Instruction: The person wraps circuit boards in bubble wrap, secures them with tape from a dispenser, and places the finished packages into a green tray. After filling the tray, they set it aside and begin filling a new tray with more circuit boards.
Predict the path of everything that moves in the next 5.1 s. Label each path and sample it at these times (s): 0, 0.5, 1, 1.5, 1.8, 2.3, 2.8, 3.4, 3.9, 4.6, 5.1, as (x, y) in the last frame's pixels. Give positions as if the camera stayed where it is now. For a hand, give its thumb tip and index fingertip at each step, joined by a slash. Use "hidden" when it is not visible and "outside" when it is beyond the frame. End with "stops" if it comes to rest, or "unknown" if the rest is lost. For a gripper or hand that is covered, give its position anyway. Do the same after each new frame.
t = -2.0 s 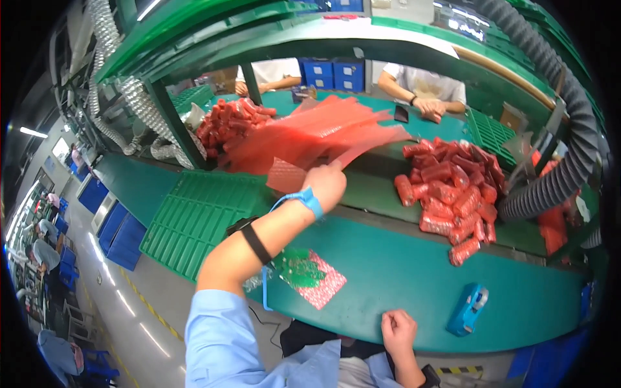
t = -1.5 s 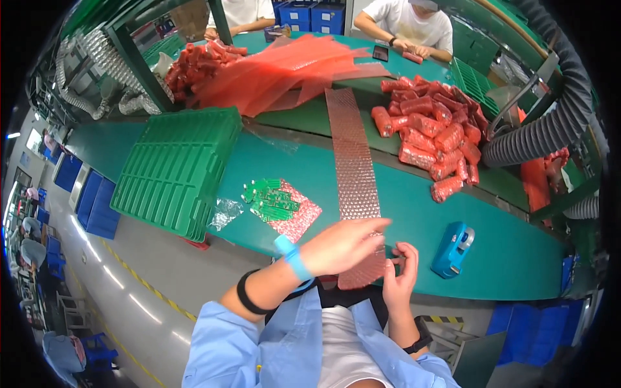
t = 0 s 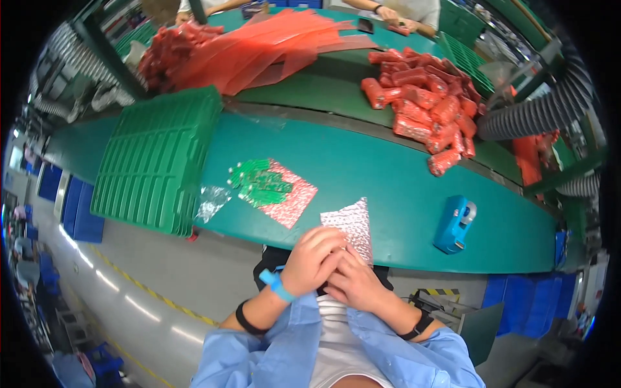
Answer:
long pink bubble wrap strip: (349, 228) (324, 267) (297, 242) (322, 250) (338, 246) (338, 243) (323, 245) (331, 244) (345, 242) (348, 253) (346, 249)
small green circuit board: (276, 185) (266, 190) (304, 196) (334, 230) (343, 227) hidden hidden hidden hidden hidden hidden
small green circuit board: (266, 197) (266, 197) (266, 197) (266, 197) (266, 197) (266, 197) (265, 197) (263, 197) (300, 237) (341, 230) (338, 231)
left hand: (333, 261)/(338, 246) (309, 269)/(313, 257) (283, 251)/(283, 234) (304, 253)/(300, 223) (319, 246)/(315, 221) (320, 236)/(321, 232) (269, 201)/(275, 198) (246, 196)/(239, 183) (317, 238)/(314, 233) (338, 242)/(337, 229) (332, 240)/(335, 226)
right hand: (318, 294)/(311, 278) (258, 204)/(258, 198) (276, 204)/(278, 200) (324, 234)/(323, 226) (336, 228)/(336, 214) (339, 239)/(341, 233) (329, 241)/(333, 234) (337, 242)/(343, 235) (347, 237)/(353, 229) (351, 247)/(355, 237) (349, 241)/(353, 234)

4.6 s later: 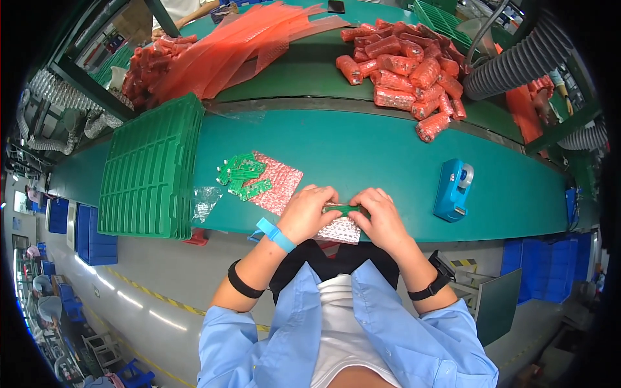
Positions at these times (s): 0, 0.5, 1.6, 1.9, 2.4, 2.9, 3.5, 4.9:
long pink bubble wrap strip: (340, 228) (337, 224) (341, 214) (339, 214) (304, 239) (310, 231) (318, 222) (328, 221)
small green circuit board: (255, 189) (255, 189) (255, 189) (255, 189) (255, 189) (296, 193) (349, 198) (338, 206)
left hand: (328, 217)/(325, 205) (322, 216)/(323, 202) (324, 221)/(321, 177) (323, 218)/(323, 187) (290, 228)/(289, 218) (290, 227)/(283, 209) (300, 215)/(297, 189) (310, 207)/(310, 196)
right hand: (343, 221)/(345, 211) (340, 215)/(343, 208) (342, 199)/(345, 194) (341, 211)/(342, 207) (272, 220)/(271, 213) (220, 209)/(216, 199) (319, 193)/(324, 187) (331, 214)/(328, 198)

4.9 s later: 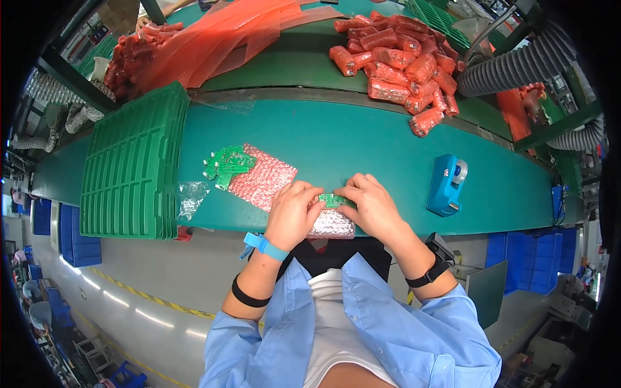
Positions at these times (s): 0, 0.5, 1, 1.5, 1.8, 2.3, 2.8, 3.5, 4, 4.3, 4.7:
long pink bubble wrap strip: (332, 222) (333, 220) (337, 211) (327, 225) (333, 217) (352, 224) (341, 223) (339, 223) (339, 220) (336, 212) (328, 217)
small green circuit board: hidden hidden hidden (236, 166) (249, 159) (356, 203) (342, 203) (340, 213) hidden hidden hidden
small green circuit board: hidden hidden hidden hidden hidden (243, 166) (243, 166) (243, 166) (243, 166) (243, 166) (281, 175)
left hand: (312, 208)/(312, 196) (311, 215)/(310, 205) (318, 214)/(318, 205) (223, 177)/(222, 163) (238, 173)/(242, 161) (336, 219)/(343, 210) (323, 215)/(321, 195) (320, 223)/(321, 210) (319, 208)/(324, 200) (319, 207)/(319, 200) (261, 190)/(256, 179)
right hand: (334, 215)/(331, 198) (335, 215)/(335, 210) (333, 216)/(337, 212) (335, 229)/(331, 222) (339, 222)/(339, 195) (343, 217)/(345, 188) (343, 219)/(341, 201) (342, 222)/(344, 213) (344, 210)/(348, 206) (338, 210)/(343, 205) (335, 218)/(335, 211)

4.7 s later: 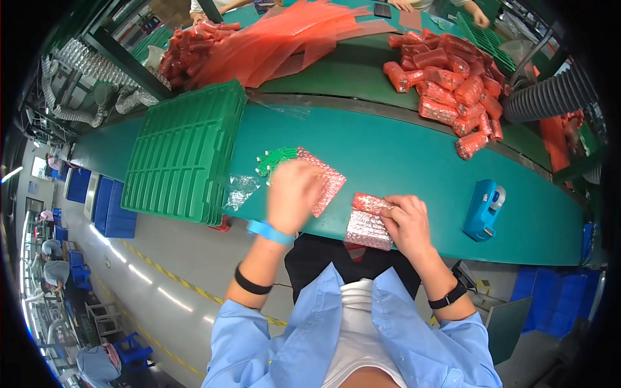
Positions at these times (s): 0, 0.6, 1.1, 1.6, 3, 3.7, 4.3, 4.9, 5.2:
long pink bubble wrap strip: (370, 222) (389, 224) (395, 229) (391, 226) (374, 230) (375, 228) (377, 230) (377, 228) (383, 226)
small green circuit board: (334, 181) (388, 202) (399, 207) (395, 206) (380, 204) (380, 205) (379, 208) (378, 208) hidden
left hand: (315, 191)/(313, 181) (368, 211)/(373, 195) (385, 218)/(389, 204) (381, 215)/(384, 200) (363, 220)/(363, 182) (359, 209)/(363, 194) (363, 215)/(363, 200) (360, 211)/(363, 197) (368, 220)/(369, 208)
right hand: (375, 224)/(376, 218) (394, 216)/(395, 196) (395, 220)/(397, 200) (392, 217)/(394, 202) (369, 207)/(376, 196) (373, 210)/(379, 202) (378, 220)/(378, 204) (378, 217)/(376, 202) (384, 223)/(385, 213)

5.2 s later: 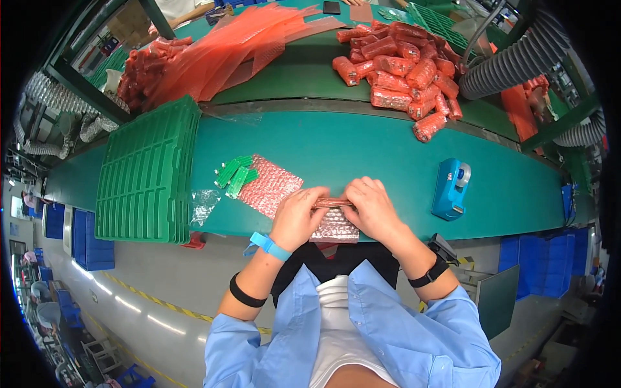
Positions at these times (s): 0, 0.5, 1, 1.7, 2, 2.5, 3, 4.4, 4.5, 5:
small green circuit board: (238, 181) (238, 181) (239, 189) (337, 207) (343, 209) (334, 210) hidden hidden hidden hidden
small green circuit board: hidden hidden hidden (245, 180) (245, 180) (245, 180) hidden (252, 182) (255, 183) (343, 201)
left hand: (317, 216)/(317, 203) (308, 218)/(309, 210) (233, 199)/(225, 190) (323, 219)/(327, 205) (325, 222)/(329, 208) (316, 224)/(316, 206) (319, 225)/(320, 211) (251, 185)/(249, 172) (254, 183)/(251, 169) (323, 196)/(322, 194)
right hand: (335, 217)/(335, 206) (324, 221)/(325, 212) (334, 230)/(333, 224) (335, 221)/(338, 182) (335, 223)/(333, 197) (336, 223)/(334, 206) (337, 222)/(340, 209) (342, 223)/(344, 196) (342, 222)/(345, 193) (343, 219)/(348, 185)

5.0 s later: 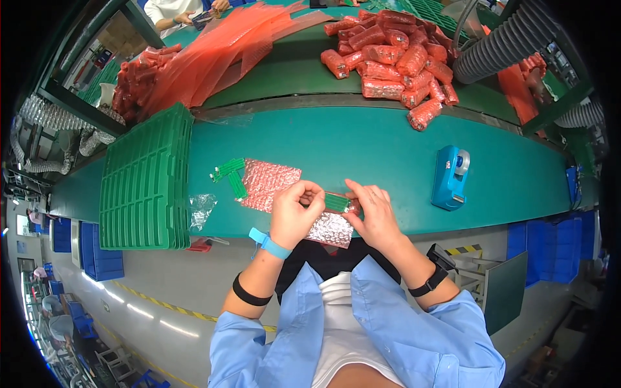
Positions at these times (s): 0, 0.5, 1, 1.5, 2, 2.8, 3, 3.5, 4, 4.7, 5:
long pink bubble wrap strip: (331, 225) (334, 226) (327, 228) (327, 230) (329, 230) (329, 229) (327, 230) (326, 228) (313, 226) (309, 206) (293, 220)
left hand: (313, 198)/(312, 196) (314, 191)/(304, 197) (311, 189)/(302, 198) (310, 194)/(299, 197) (314, 219)/(318, 198) (318, 216)/(320, 199) (317, 213)/(318, 198) (313, 221)/(315, 207) (304, 210)/(312, 196) (307, 239)/(311, 228) (288, 245)/(285, 223)
right hand: (336, 220)/(338, 186) (339, 222)/(339, 193) (334, 223)/(333, 193) (335, 223)/(329, 209) (337, 225)/(339, 192) (338, 223)/(336, 202) (336, 224)/(335, 204) (331, 226)/(332, 208) (326, 214)/(329, 204) (314, 211)/(317, 205) (296, 228)/(293, 220)

